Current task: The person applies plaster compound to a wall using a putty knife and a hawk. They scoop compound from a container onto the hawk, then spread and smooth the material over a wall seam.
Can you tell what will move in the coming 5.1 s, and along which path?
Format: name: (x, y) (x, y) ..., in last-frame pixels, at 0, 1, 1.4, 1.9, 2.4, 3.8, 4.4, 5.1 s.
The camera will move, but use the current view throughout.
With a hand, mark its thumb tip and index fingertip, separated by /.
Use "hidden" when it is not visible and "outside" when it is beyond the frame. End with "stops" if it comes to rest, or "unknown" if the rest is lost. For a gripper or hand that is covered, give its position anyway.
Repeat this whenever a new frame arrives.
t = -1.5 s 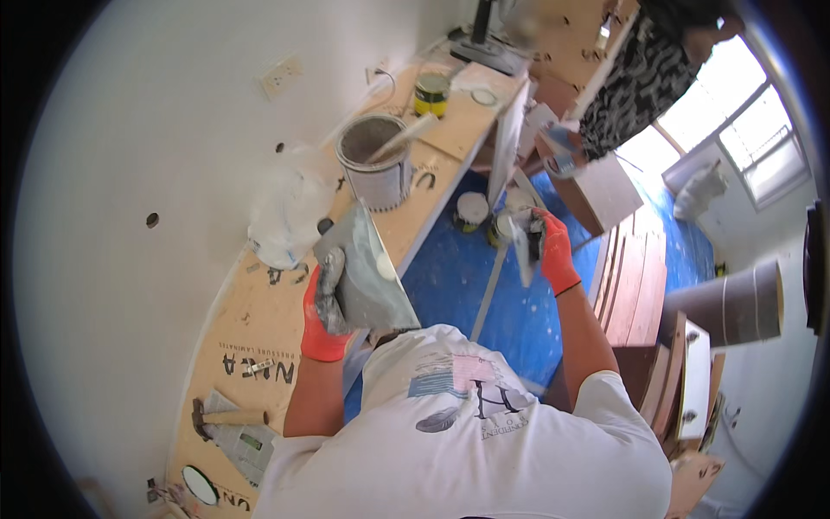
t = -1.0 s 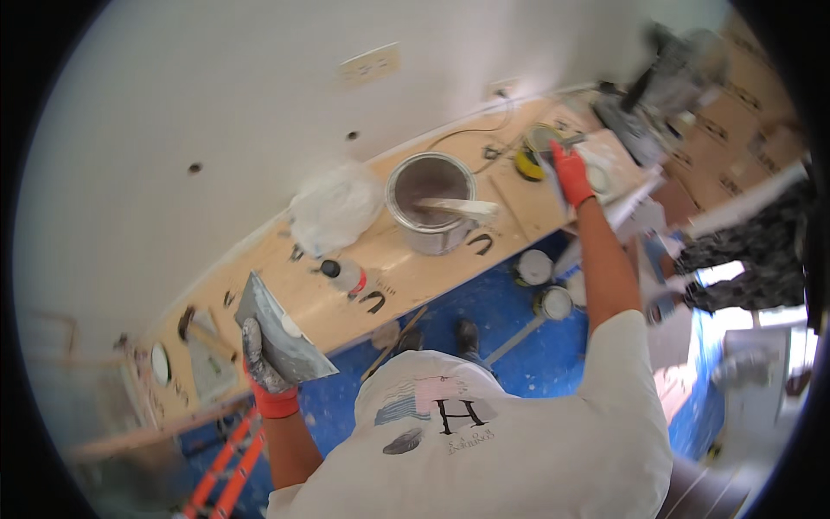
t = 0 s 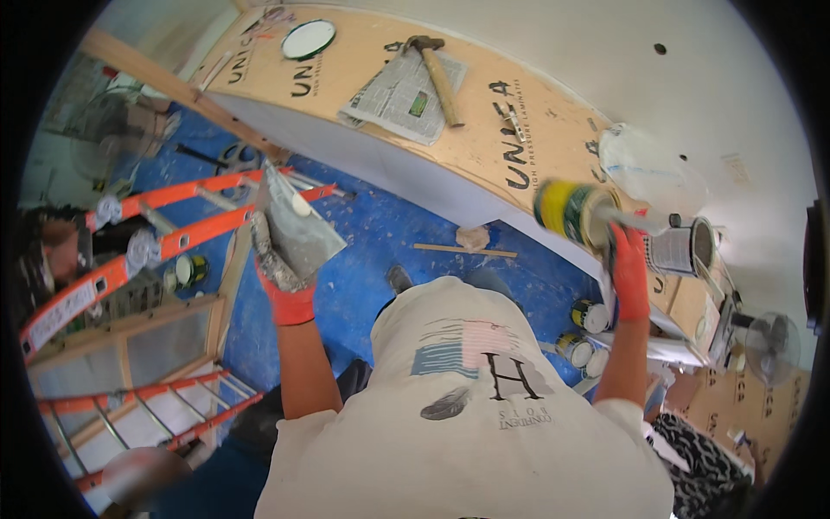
wide steel scraper blade: (298, 223) (297, 80) (356, 78) (405, 109) (508, 147) (284, 65) (334, 37) (310, 58)
wide steel scraper blade: (608, 279) (520, 104) (422, 132) (414, 167) (495, 206) (549, 235) (506, 92) (520, 69)
yellow and green putty can: (576, 211) (478, 35) stops
long gray metal mixing stick: (629, 219) (507, 30) (507, 30) (507, 30) (507, 30) (507, 30) (507, 30) (514, 36)
wooden-handled claw hammer: (437, 78) (437, 78) (428, 65) (428, 84) (537, 118) (570, 119) hidden hidden
folded newspaper: (405, 99) (405, 99) (398, 89) (415, 108) (503, 144) (563, 158) (510, 114) (510, 114)
left hand: (283, 232)/(267, 210) (296, 97)/(282, 63) (340, 60)/(356, 66) (396, 86)/(414, 98) (499, 122)/(510, 135) (269, 52)/(290, 53) (317, 22)/(339, 25) (292, 43)/(312, 45)
right hand: (615, 242)/(612, 225) (537, 95)/(523, 93) (421, 98)/(450, 104) (417, 122)/(437, 127) (513, 167)/(533, 169) (544, 192)/(568, 202) (523, 49)/(542, 54) (521, 30)/(537, 40)

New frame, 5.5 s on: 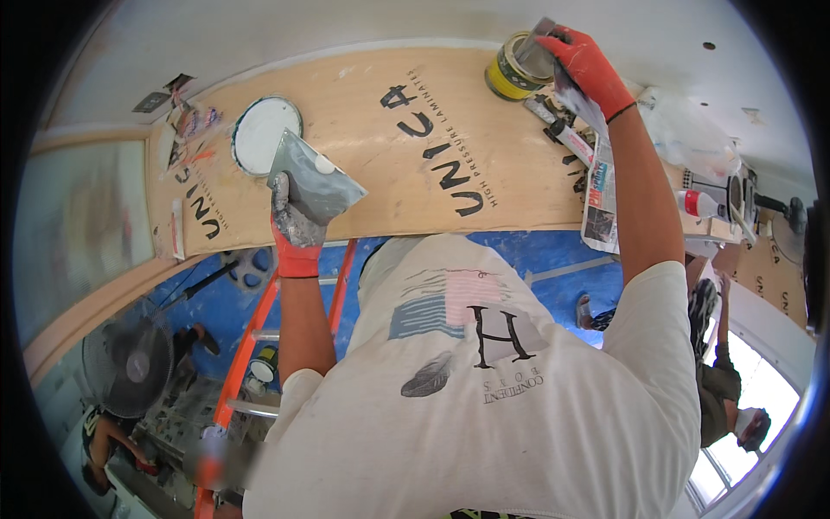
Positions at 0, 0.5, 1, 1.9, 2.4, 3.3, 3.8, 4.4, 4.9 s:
wide steel scraper blade: (315, 178) (423, 132) (507, 72) (479, 72) (525, 69) (493, 70) (457, 78) (529, 69) (519, 72)
wide steel scraper blade: (578, 100) (560, 94) (590, 113) (637, 108) (630, 162) (622, 159) (579, 123) (643, 135) (636, 179)
long gray metal mixing stick: (536, 39) (527, 27) (565, 55) (608, 60) (626, 84) (618, 73) (574, 61) (644, 84) (635, 96)
left hand: (281, 180)/(297, 158) (399, 109)/(432, 98) (481, 49)/(499, 46) (459, 53)/(475, 52) (496, 29)/(502, 55) (467, 48)/(482, 57) (426, 67)/(440, 58) (496, 33)/(514, 51) (490, 46)/(505, 55)
right hand: (540, 40)/(540, 36) (528, 47)/(532, 34) (551, 62)/(551, 52) (638, 76)/(625, 56) (631, 95)/(627, 85) (610, 81)/(607, 69) (561, 58)/(559, 71) (658, 87)/(644, 80) (640, 111)/(639, 94)

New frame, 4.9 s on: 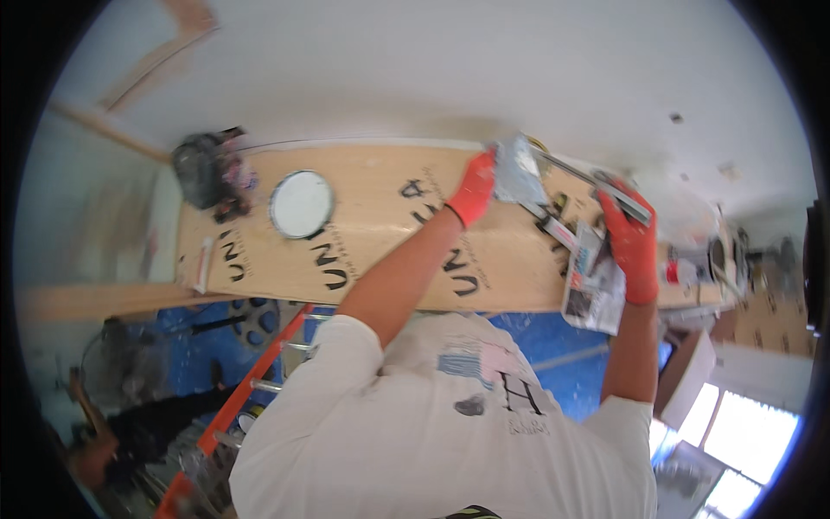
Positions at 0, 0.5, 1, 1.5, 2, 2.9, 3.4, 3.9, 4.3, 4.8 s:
wide steel scraper blade: (517, 173) (443, 188) (387, 228) (372, 258) (374, 247) (359, 239) (220, 82) (239, 47) (252, 56) (243, 45)
wide steel scraper blade: (604, 253) (555, 282) (521, 301) (523, 253) (441, 261) (392, 241) (481, 246) (489, 247) stops
long gray metal mixing stick: (590, 182) (558, 168) stops
left hand: (495, 150)/(507, 157) (413, 179)/(433, 168) (351, 223)/(375, 203) (340, 272)/(358, 247) (384, 294)/(360, 268) (350, 246)/(359, 221) (226, 113)/(214, 91) (247, 78)/(248, 50) (264, 87)/(264, 60) (252, 70)/(254, 43)
right hand: (605, 195)/(607, 181) (580, 180)/(583, 178) (520, 269)/(501, 285) (529, 241)/(510, 236) (458, 246)/(455, 227) (430, 274)/(397, 254) (500, 233)/(491, 226) stops

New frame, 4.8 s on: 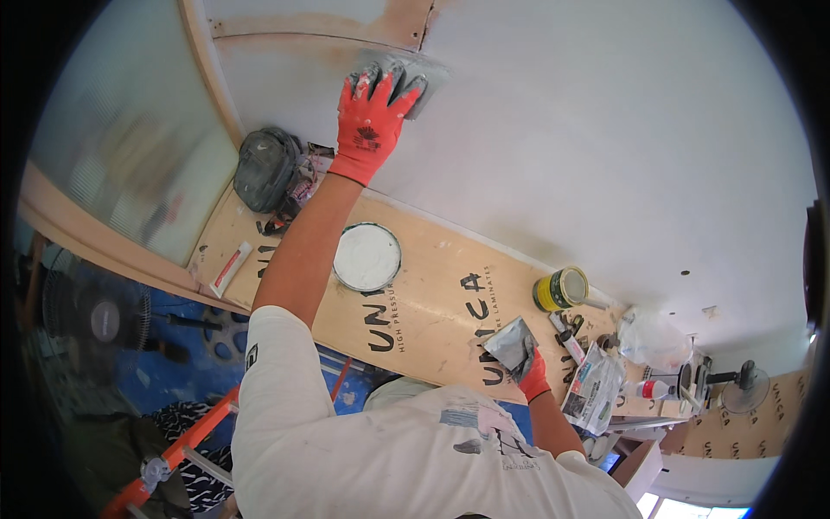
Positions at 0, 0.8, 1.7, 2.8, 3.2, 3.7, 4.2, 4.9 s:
wide steel scraper blade: (402, 80) (416, 82) (398, 99) (486, 265) (484, 299) (448, 77) (421, 174) (469, 294)
wide steel scraper blade: (511, 346) (510, 345) (510, 345) (507, 313) (528, 319) (553, 319) (564, 328) (495, 296)
left hand: (395, 110)/(417, 86) (404, 115)/(432, 91) (391, 133)/(414, 109) (460, 304)/(482, 278) (441, 331)/(483, 321) (443, 108)/(463, 80) (422, 197)/(431, 171) (452, 267)/(472, 260)
right hand: (530, 338)/(516, 332) (530, 338)/(516, 332) (530, 339)/(516, 332) (526, 321)/(512, 306) (552, 315)/(537, 306) (573, 318)/(561, 309) (577, 328)/(567, 316) (520, 327)/(514, 298)

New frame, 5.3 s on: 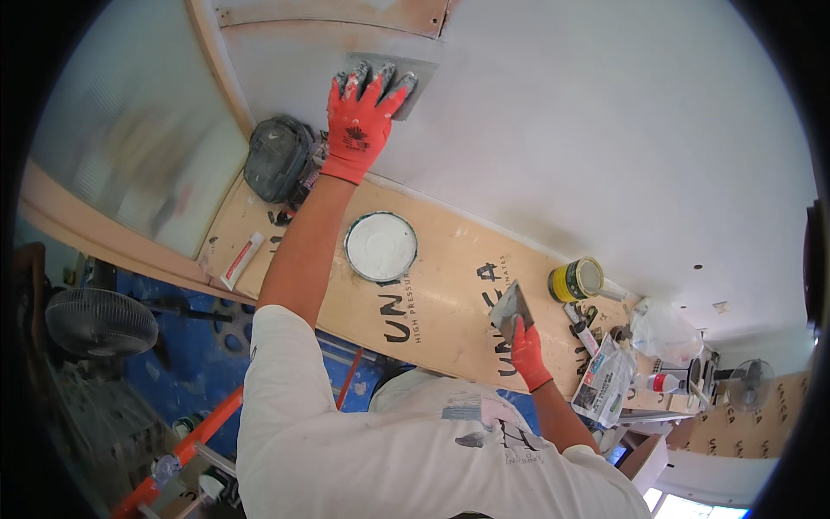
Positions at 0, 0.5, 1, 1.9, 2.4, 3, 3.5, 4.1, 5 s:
wide steel scraper blade: (394, 83) (397, 64) (379, 145) (390, 122) (431, 179) (485, 272) (443, 61) (422, 149) (488, 285)
wide steel scraper blade: (511, 311) (521, 320) (523, 320) (520, 320) (516, 313) (534, 305) (559, 309) (560, 315) (526, 305)
left hand: (381, 112)/(403, 84) (385, 98)/(410, 70) (375, 171)/(390, 148) (384, 152)/(406, 126) (425, 205)/(424, 181) (444, 305)/(484, 287) (439, 92)/(462, 64) (422, 174)/(438, 149) (480, 272)/(494, 265)
right hand: (515, 328)/(521, 317) (530, 325)/(527, 320) (537, 323)/(532, 316) (535, 320)/(530, 315) (530, 318)/(534, 302) (557, 301)/(536, 297) (565, 320)/(567, 301) (545, 335)/(573, 307) (540, 334)/(531, 306)

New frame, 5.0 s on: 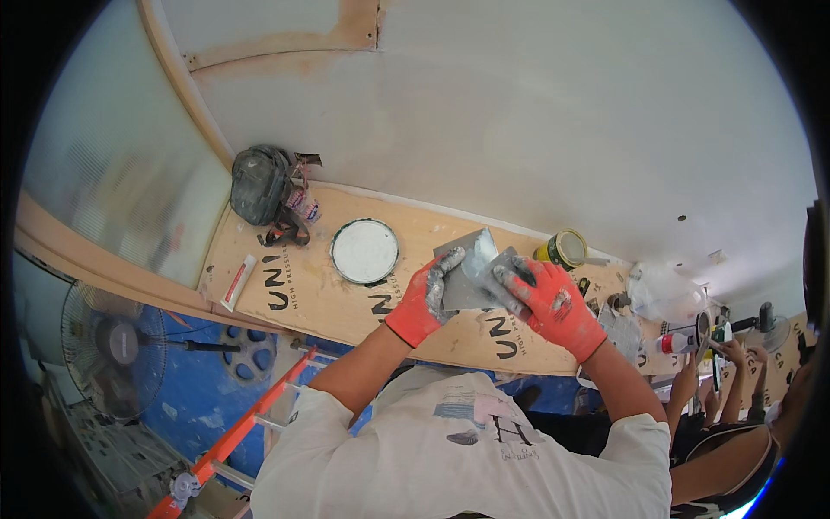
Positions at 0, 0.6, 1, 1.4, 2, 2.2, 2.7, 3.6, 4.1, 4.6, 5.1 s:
wide steel scraper blade: (464, 266) (378, 39) (380, 36) (504, 64) (423, 41) (508, 60) (612, 295) (444, 55) (558, 261) (511, 286) (502, 293)
wide steel scraper blade: (504, 279) (516, 319) (509, 321) (509, 320) (509, 320) (506, 321) (582, 255) (603, 285) (620, 280) (550, 301) (548, 286)
left hand: (453, 254)/(468, 247) (377, 49)/(361, 44) (398, 46)/(376, 38) (491, 87)/(486, 73) (442, 59)/(418, 45) (519, 84)/(499, 66) (569, 321)/(611, 305) (462, 78)/(442, 60) (548, 230)/(556, 228) (502, 266)/(513, 259) (477, 324)/(500, 304)
right hand: (524, 306)/(508, 279) (525, 335)/(522, 311) (523, 336)/(520, 313) (523, 335)/(517, 313) (524, 335)/(522, 311) (522, 337)/(520, 311) (603, 271)/(580, 262) (620, 293)/(605, 279) (602, 311)/(624, 284) (568, 320)/(552, 294) (539, 303)/(550, 279)

